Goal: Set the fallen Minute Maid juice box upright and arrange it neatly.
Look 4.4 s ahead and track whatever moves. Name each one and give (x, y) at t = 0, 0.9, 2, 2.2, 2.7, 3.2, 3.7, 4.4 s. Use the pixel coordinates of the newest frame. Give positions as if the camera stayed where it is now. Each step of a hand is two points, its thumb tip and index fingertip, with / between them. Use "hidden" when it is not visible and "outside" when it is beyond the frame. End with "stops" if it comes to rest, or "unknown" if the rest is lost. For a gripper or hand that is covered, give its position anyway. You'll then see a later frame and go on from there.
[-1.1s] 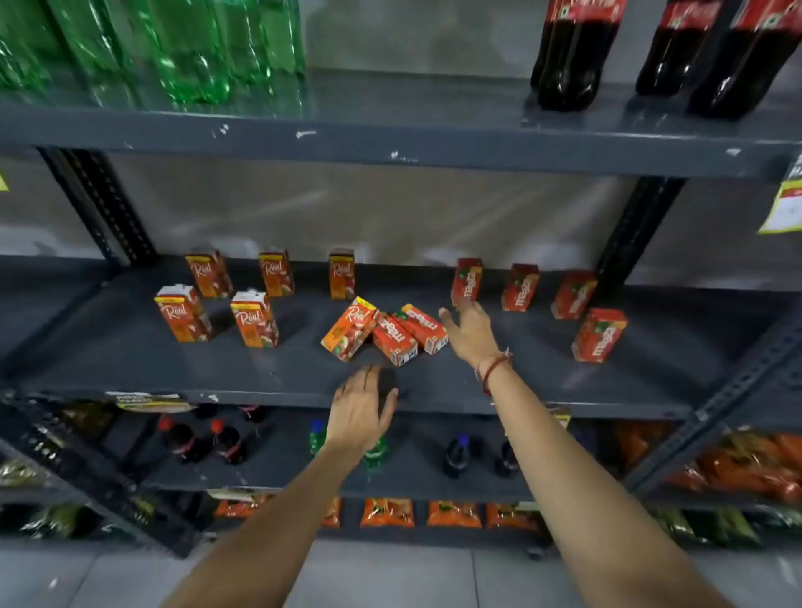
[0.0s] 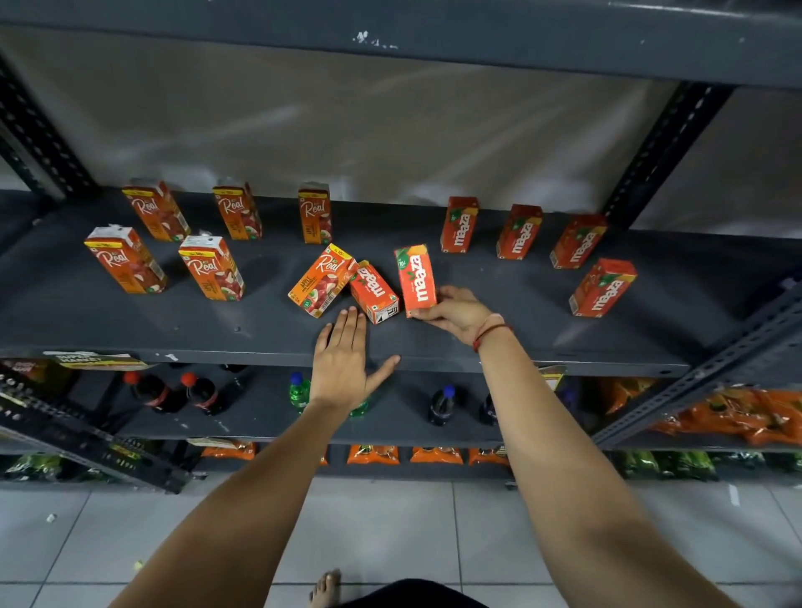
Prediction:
red Maaza juice box: (416, 278) (463, 276) (533, 280) stops
red Maaza juice box: (373, 292) (373, 292) (373, 292) (373, 292) (374, 298) (384, 290) (386, 277) (438, 275)
right hand: (413, 316)/(425, 295) (443, 312)/(462, 290) (489, 308)/(495, 304) (390, 295)/(406, 290) (362, 315)/(387, 302) (374, 312)/(398, 305) (376, 307)/(398, 292) (425, 306)/(448, 287)

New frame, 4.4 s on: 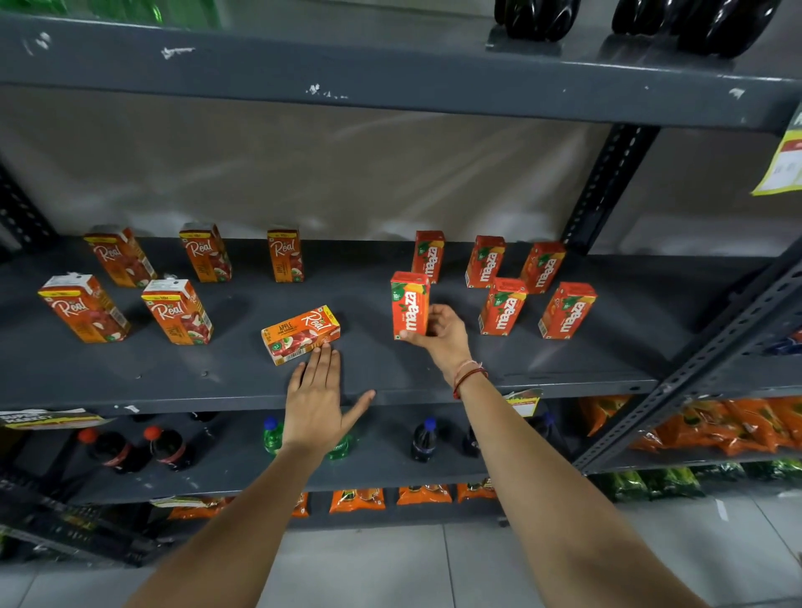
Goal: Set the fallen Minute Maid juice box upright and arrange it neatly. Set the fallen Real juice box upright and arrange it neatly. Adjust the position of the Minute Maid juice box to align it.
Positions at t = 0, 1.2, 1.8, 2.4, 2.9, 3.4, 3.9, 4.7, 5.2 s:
red Maaza juice box: (410, 306) (436, 304) stops
orange Real juice box: (301, 333) (301, 333) (287, 328) (256, 323) (261, 327) (274, 310) stops
left hand: (370, 385)/(332, 357) (303, 409)/(298, 383) (255, 376)/(231, 347) (251, 377)/(232, 354) (251, 376)/(231, 353) (252, 379)/(231, 351) (253, 378)/(233, 350) (454, 340)/(415, 316) (452, 323)/(425, 323)
right hand: (399, 338)/(421, 317) (341, 337)/(352, 347) (260, 329)/(324, 332) (246, 358)/(288, 328) (253, 365)/(290, 329) (271, 341)/(292, 311) (271, 345)/(290, 315) (480, 336)/(514, 328) (479, 325)/(504, 317)

